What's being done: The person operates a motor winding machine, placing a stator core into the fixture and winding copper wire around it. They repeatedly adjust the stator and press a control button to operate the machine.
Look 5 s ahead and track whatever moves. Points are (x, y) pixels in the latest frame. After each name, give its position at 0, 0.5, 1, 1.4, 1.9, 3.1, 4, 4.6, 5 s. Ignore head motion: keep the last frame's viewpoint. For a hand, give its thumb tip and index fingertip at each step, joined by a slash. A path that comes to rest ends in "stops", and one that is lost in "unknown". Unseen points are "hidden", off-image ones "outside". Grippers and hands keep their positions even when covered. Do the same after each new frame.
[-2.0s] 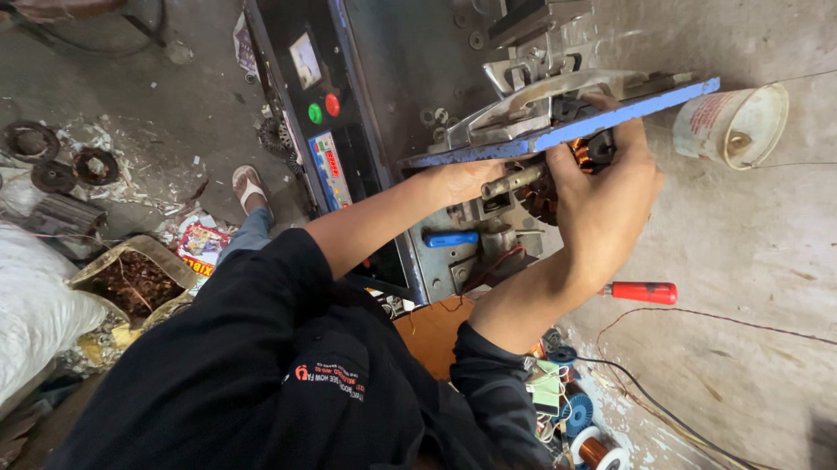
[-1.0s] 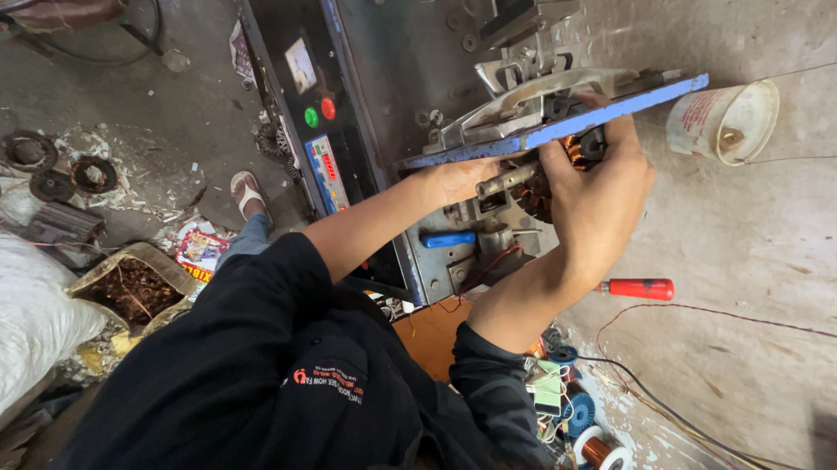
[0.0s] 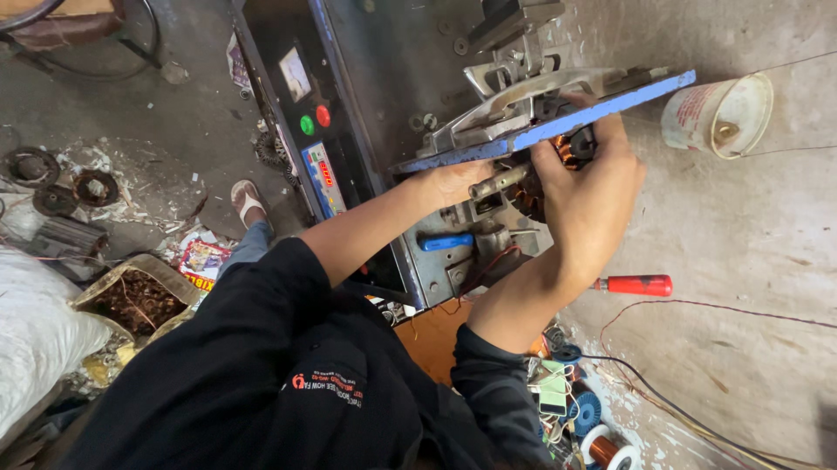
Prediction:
stator core with copper windings and steel shaft: (552, 159) (551, 158) (550, 158) (549, 160) (570, 157) (558, 156) (562, 188) (553, 212) (547, 212)
left hand: (497, 151)/(513, 125) (497, 150)/(515, 119) (504, 148)/(518, 127) (497, 150)/(518, 131) (430, 224)/(462, 212) outside (533, 219)/(527, 185) (506, 224)/(508, 197) (506, 225)/(504, 181)
right hand: (543, 137)/(573, 97) (544, 137)/(575, 95) (542, 138)/(572, 95) (541, 138)/(573, 97) (557, 136)/(586, 95) (539, 127)/(572, 94) (551, 172)/(577, 138) (535, 196)/(594, 185) (533, 191)/(548, 185)

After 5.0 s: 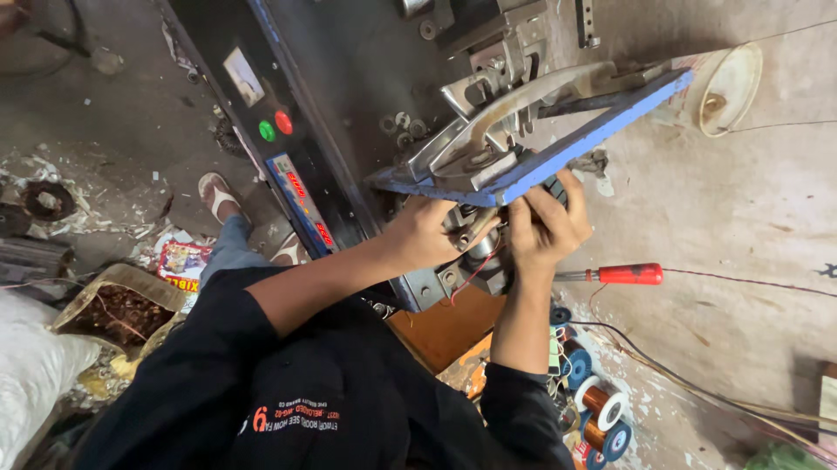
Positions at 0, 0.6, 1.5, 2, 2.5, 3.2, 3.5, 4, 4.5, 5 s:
stator core with copper windings and steel shaft: (530, 206) (526, 202) (523, 174) (523, 167) (537, 155) (516, 151) stops
left hand: (490, 223)/(484, 181) (512, 206)/(534, 158) (462, 130)/(478, 121) (463, 135)/(487, 127) (366, 198)/(365, 171) (272, 184)/(264, 151) (379, 200)/(394, 184) (483, 126)/(496, 111) (488, 137)/(504, 121) (486, 134)/(498, 114)
right hand: (514, 185)/(528, 179) (534, 197)/(549, 182) (512, 143)/(526, 129) (514, 138)/(520, 113) (540, 144)/(550, 120) (514, 127)/(528, 106) (510, 124)/(522, 95) (501, 131)/(516, 103) (500, 136)/(512, 105) (503, 132)/(521, 105)

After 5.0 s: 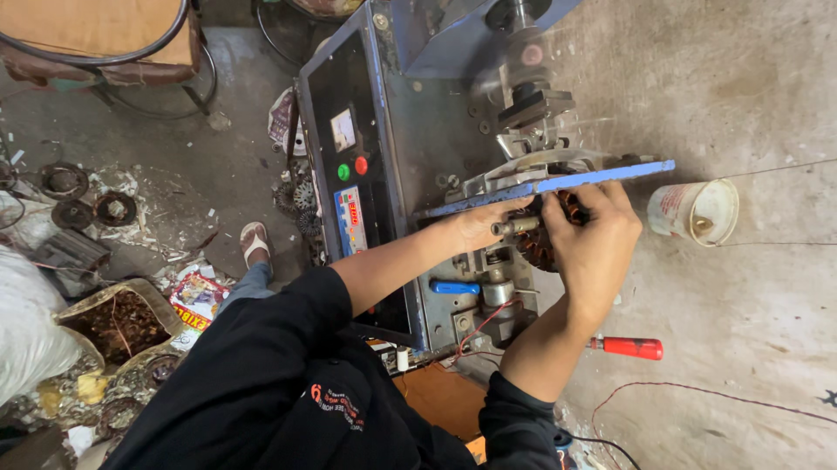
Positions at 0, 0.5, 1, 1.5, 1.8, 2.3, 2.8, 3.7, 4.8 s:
stator core with copper windings and steel shaft: (552, 219) (551, 221) (556, 218) (556, 217) (547, 204) (555, 195) (537, 193) (532, 173) (528, 183)
left hand: (528, 201)/(540, 188) (530, 201)/(544, 192) (526, 201)/(538, 187) (523, 202)/(534, 188) (511, 181)/(535, 172) (518, 171)/(532, 156) (497, 146)/(506, 131) (490, 165)/(498, 149) (491, 152)/(501, 134)
right hand: (549, 196)/(566, 178) (549, 197)/(565, 179) (555, 195)/(567, 176) (557, 191)/(568, 171) (561, 181)/(566, 162) (594, 190)/(592, 165) (583, 201)/(579, 176) (575, 190)/(577, 156) (570, 189)/(570, 153)

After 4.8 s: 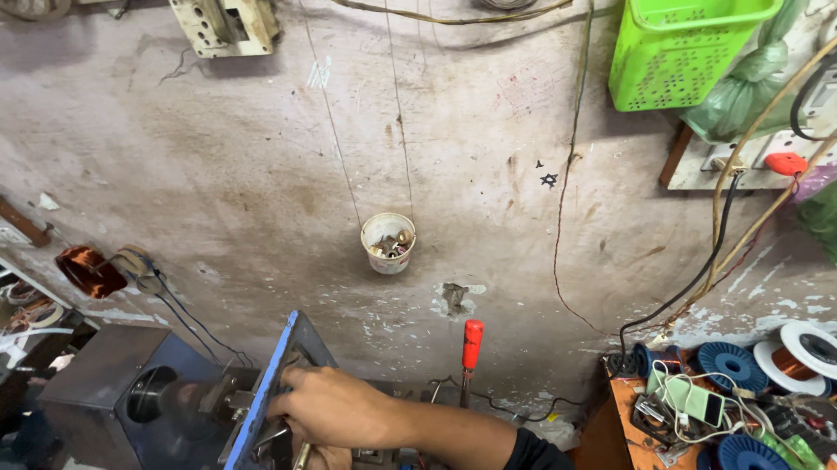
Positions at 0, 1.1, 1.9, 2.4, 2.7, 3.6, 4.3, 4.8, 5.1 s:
stator core with copper windings and steel shaft: (311, 418) (310, 417) (317, 414) (313, 415) (311, 422) (324, 428) stops
right hand: (296, 428)/(264, 416) (294, 423)/(266, 418) (282, 431)/(259, 421) (269, 443)/(249, 430) (272, 441)/(255, 428) (278, 441)/(263, 427) (274, 454)/(261, 436) stops

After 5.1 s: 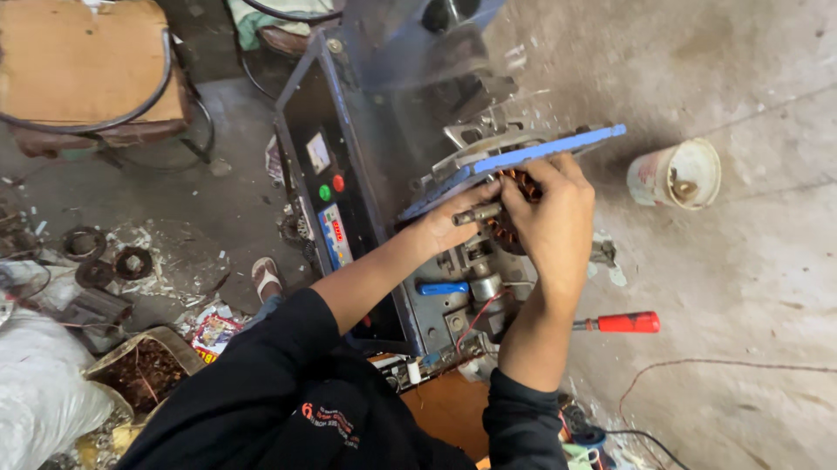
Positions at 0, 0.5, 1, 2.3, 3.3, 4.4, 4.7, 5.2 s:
stator core with copper windings and steel shaft: (517, 206) (517, 203) (525, 199) (523, 193) (523, 206) (521, 238) (522, 232) (512, 224)
left hand: (492, 186)/(504, 177) (482, 207)/(503, 204) (353, 117)/(368, 113) (411, 111)/(376, 75) (505, 235)/(492, 188) (487, 259)/(488, 202) (470, 195)/(497, 193) (481, 188)/(493, 182)
right hand: (509, 181)/(516, 158) (507, 178)/(515, 156) (506, 175)/(510, 152) (512, 166)/(520, 144) (514, 187)/(528, 161) (516, 225)/(527, 214) (527, 219)/(537, 201) (508, 197)/(517, 182)

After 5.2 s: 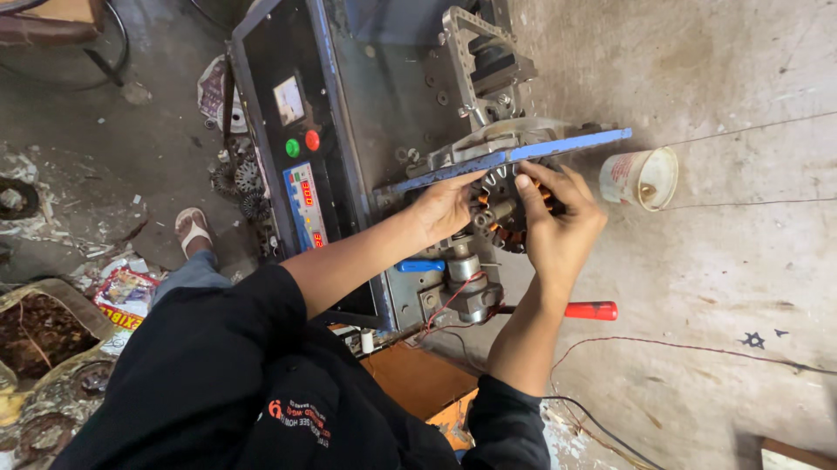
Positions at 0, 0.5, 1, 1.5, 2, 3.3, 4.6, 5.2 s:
stator core with copper windings and steel shaft: (517, 206) (517, 198) (518, 201) (517, 193) (516, 189) stops
left hand: (482, 167)/(494, 162) (474, 161)/(493, 158) (480, 180)/(496, 174) (304, 155)/(282, 127) (295, 143)/(282, 119) (497, 170)/(510, 158) (496, 163)/(507, 149) (500, 169)/(509, 152)
right hand: (522, 179)/(533, 164) (518, 171)/(533, 157) (514, 179)/(528, 156) (516, 167)/(531, 152) (517, 165)/(533, 152) (513, 165)/(527, 144) (517, 161)/(529, 138) (515, 158)/(531, 136)

